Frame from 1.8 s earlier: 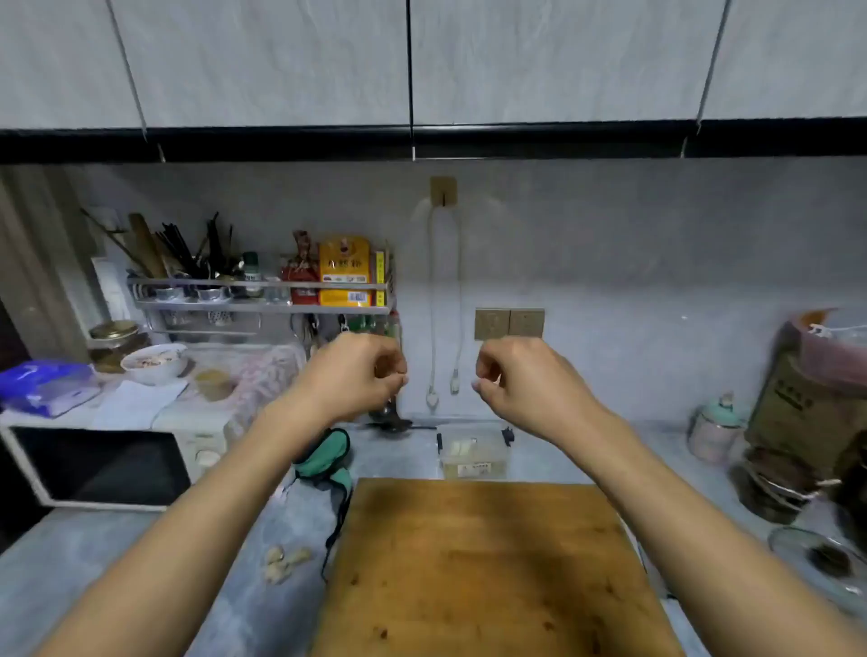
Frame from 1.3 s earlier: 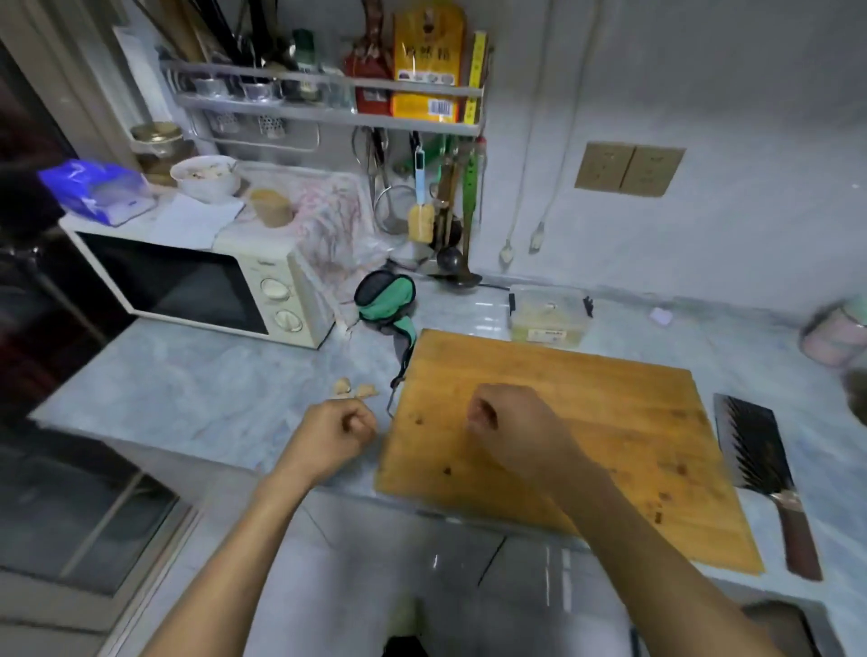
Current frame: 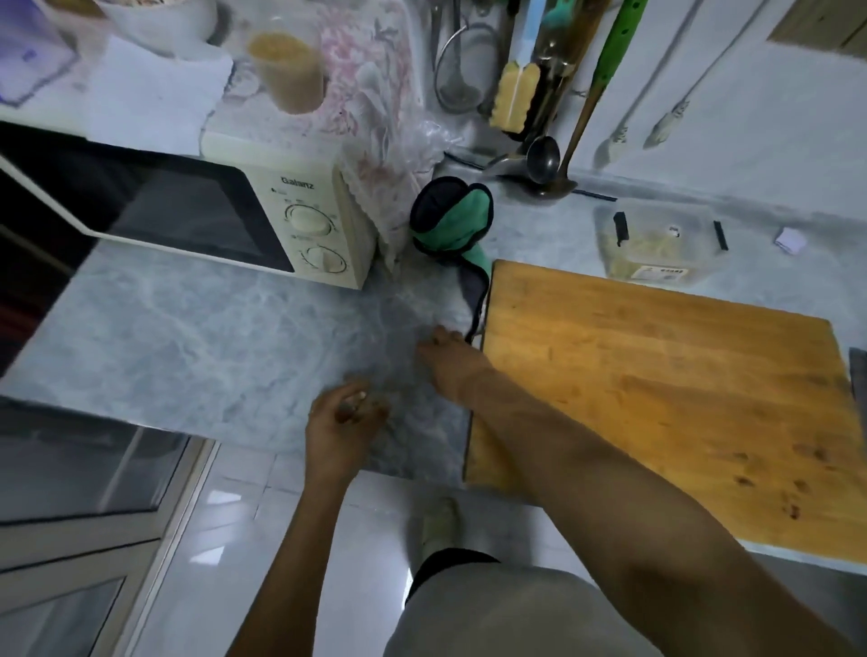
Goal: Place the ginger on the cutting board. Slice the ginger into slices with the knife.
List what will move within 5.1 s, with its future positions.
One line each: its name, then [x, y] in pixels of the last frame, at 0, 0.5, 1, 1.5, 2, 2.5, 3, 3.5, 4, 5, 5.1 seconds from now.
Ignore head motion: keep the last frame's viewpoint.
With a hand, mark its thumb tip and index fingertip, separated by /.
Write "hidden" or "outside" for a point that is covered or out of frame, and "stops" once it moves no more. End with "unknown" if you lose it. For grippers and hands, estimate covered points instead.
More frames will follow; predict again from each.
cleaver with patterned blade and wooden handle: [859, 386] [859, 386] [859, 386] [859, 386] [848, 419] [850, 380] [676, 366] [663, 371] [666, 376] [659, 384] [658, 385]
small ginger piece: [442, 333] [583, 377] [691, 410] [677, 401] [677, 401] [677, 401] [680, 402] [671, 398] stops
larger knobbly ginger piece: [355, 404] [484, 389] [593, 383] [587, 392] stops
left hand: [381, 412]/[370, 391] [515, 403]/[499, 383] [618, 397]/[604, 371] [687, 431]/[696, 417] [856, 468]/outside [788, 440]/[811, 445] [699, 430]/[687, 409] [689, 418]/[683, 400] [692, 419]/[682, 405] stops
right hand: [436, 375]/[420, 344] [576, 385]/[577, 378] [697, 409]/[691, 411] [764, 434]/[756, 414] outside outside [810, 442]/[818, 433] [766, 424]/[791, 450] [814, 408]/[830, 465] [815, 420]/[828, 472] [814, 422]/[822, 476]

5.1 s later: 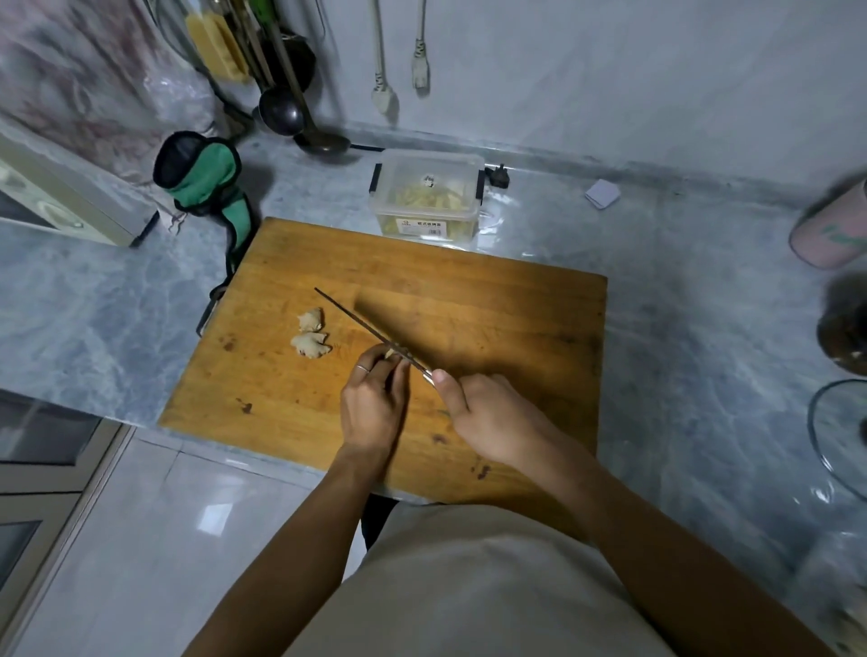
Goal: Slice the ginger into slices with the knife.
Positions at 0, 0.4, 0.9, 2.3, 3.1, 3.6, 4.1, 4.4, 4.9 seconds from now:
cleaver with patterned blade and wooden handle: [382, 339] [378, 333] [379, 333] [420, 332] [421, 343] [418, 347] [408, 343] [403, 339] [390, 338]
left hand: [397, 367]/[396, 362] [397, 368]/[397, 361] [395, 369]/[397, 358] [408, 357]/[394, 353] [411, 353]/[405, 356] [410, 353]/[405, 355] [410, 360]/[411, 358] [407, 362]/[413, 357] [402, 366]/[406, 356]
right hand: [435, 365]/[459, 426] [427, 357]/[452, 417] [427, 358]/[448, 419] [456, 346]/[468, 404] [466, 365]/[487, 431] [461, 368]/[488, 434] [454, 370]/[477, 433] [448, 365]/[468, 427] [435, 372]/[446, 435]

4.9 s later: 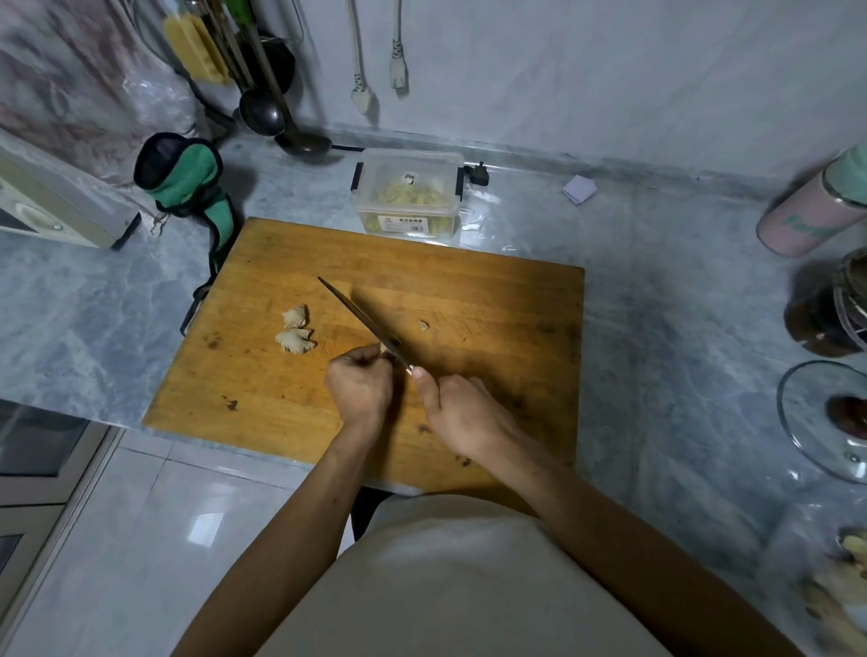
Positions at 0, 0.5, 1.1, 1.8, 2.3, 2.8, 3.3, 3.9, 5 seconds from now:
cleaver with patterned blade and wooden handle: [371, 328] [439, 340] [400, 350] [383, 336] [441, 350] [419, 356] [404, 358] [388, 346] [391, 354]
right hand: [417, 362]/[430, 424] [471, 362]/[473, 431] [440, 381]/[449, 453] [421, 375]/[419, 439] [471, 372]/[476, 441] [456, 382]/[464, 447] [444, 390]/[452, 459] [429, 378]/[436, 446] [427, 383]/[435, 448]

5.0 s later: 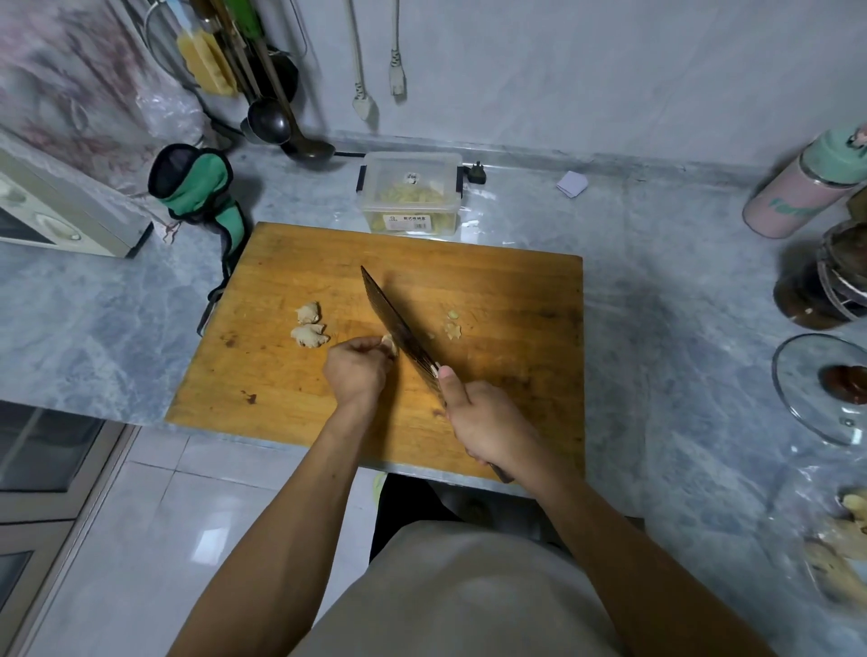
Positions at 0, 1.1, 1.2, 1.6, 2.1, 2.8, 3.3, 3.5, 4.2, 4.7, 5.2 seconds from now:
cleaver with patterned blade and wooden handle: [405, 336] [393, 334] [389, 333] [386, 326] [378, 322] [432, 330] [464, 340] [425, 342] [400, 343] [392, 340] [395, 337]
left hand: [385, 353]/[386, 343] [385, 350]/[389, 345] [385, 349]/[390, 344] [386, 355]/[391, 347] [378, 357]/[390, 346] [383, 346]/[397, 336] [396, 355]/[389, 371] [392, 360]/[393, 372] [385, 359]/[397, 369] [385, 358]/[395, 364] [374, 367]/[390, 367]
right hand: [441, 362]/[451, 423] [437, 366]/[450, 434] [435, 368]/[445, 436] [428, 359]/[434, 424] [415, 360]/[420, 422] [472, 364]/[478, 430] [490, 356]/[493, 419] [467, 370]/[472, 436] [444, 377]/[453, 440] [439, 372]/[447, 434] [434, 367]/[436, 431]

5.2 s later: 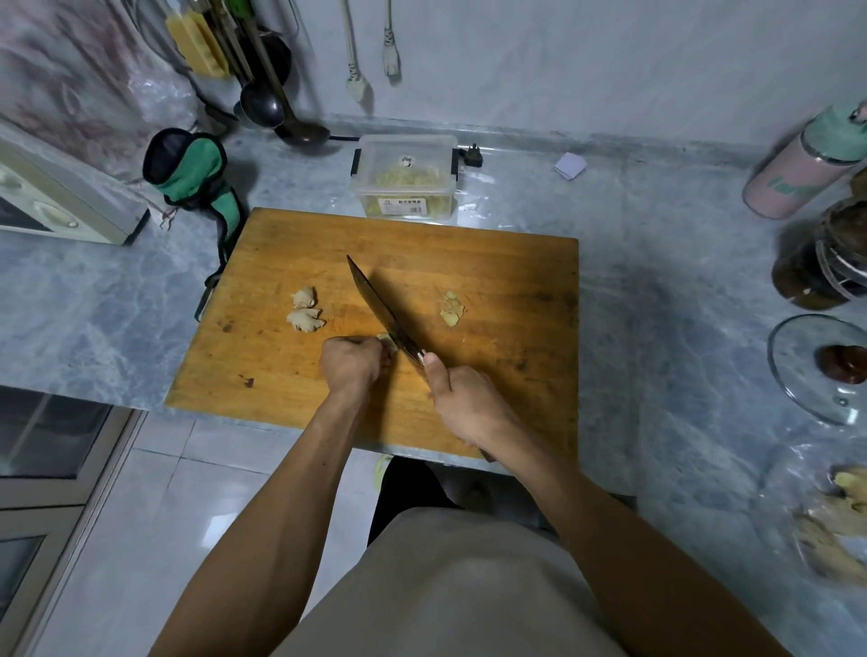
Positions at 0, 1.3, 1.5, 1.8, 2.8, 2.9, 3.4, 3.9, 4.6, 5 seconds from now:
cleaver with patterned blade and wooden handle: [389, 318] [392, 327] [389, 326] [381, 315] [420, 325] [414, 330] [461, 314] [408, 279] [354, 282] [339, 295]
small ginger piece: [385, 340] [387, 336] [386, 335] [387, 336] [390, 341] [389, 337] [385, 334] [348, 282] [338, 278] [338, 278]
left hand: [370, 350]/[385, 349] [377, 348]/[389, 352] [377, 346]/[390, 349] [379, 347]/[392, 348] [390, 336]/[391, 343] [399, 337]/[387, 333] [387, 338]/[380, 316] [337, 285]/[339, 286] [293, 340]/[287, 323] [307, 336]/[296, 317]
right hand: [427, 348]/[430, 412] [434, 363]/[444, 432] [430, 365]/[440, 433] [422, 357]/[431, 424] [450, 345]/[456, 411] [446, 349]/[450, 413] [491, 335]/[489, 392] [446, 307]/[458, 363] [389, 305]/[401, 362] [377, 324]/[396, 378]

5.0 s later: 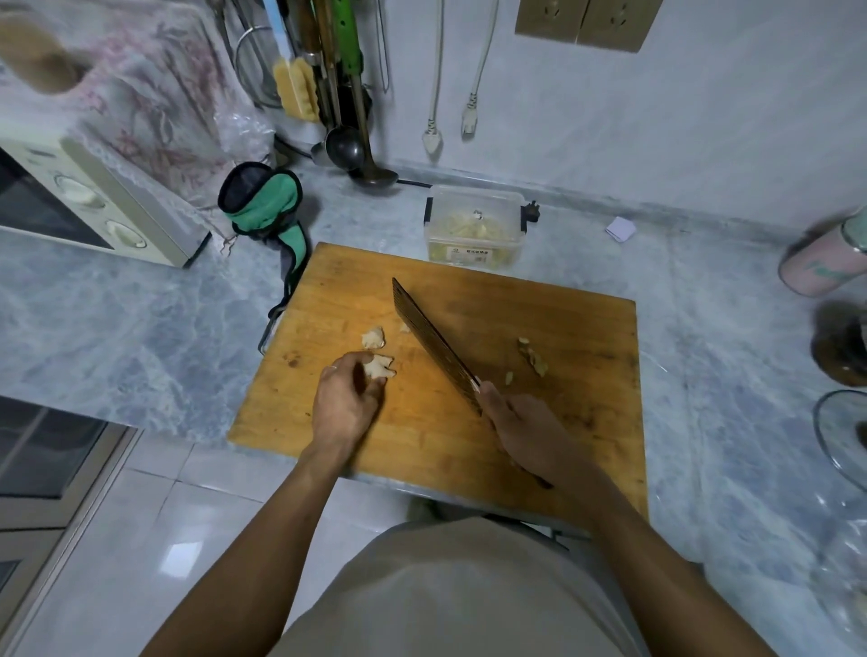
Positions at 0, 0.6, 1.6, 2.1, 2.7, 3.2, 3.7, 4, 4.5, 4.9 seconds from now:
cleaver with patterned blade and wooden handle: [439, 348] [455, 379] [487, 390] [485, 388] [482, 384] [514, 374] [513, 360] [505, 358] [555, 369] [530, 366]
larger knobbly ginger piece: [379, 367] [410, 386] [450, 396] [454, 392] [453, 392] [485, 385] [494, 376] stops
left hand: [380, 379]/[369, 358] [414, 407]/[413, 391] [437, 403]/[432, 386] [445, 396]/[431, 383] [443, 413]/[444, 397] [465, 394]/[464, 377] [474, 382]/[476, 371] stops
right hand: [482, 381]/[490, 434] [501, 404]/[515, 457] [532, 404]/[550, 458] [533, 405]/[548, 455] [526, 407]/[563, 463] [558, 403]/[586, 466] [553, 395]/[577, 458] [542, 395]/[562, 454] [585, 392]/[586, 462] [562, 396]/[571, 463]

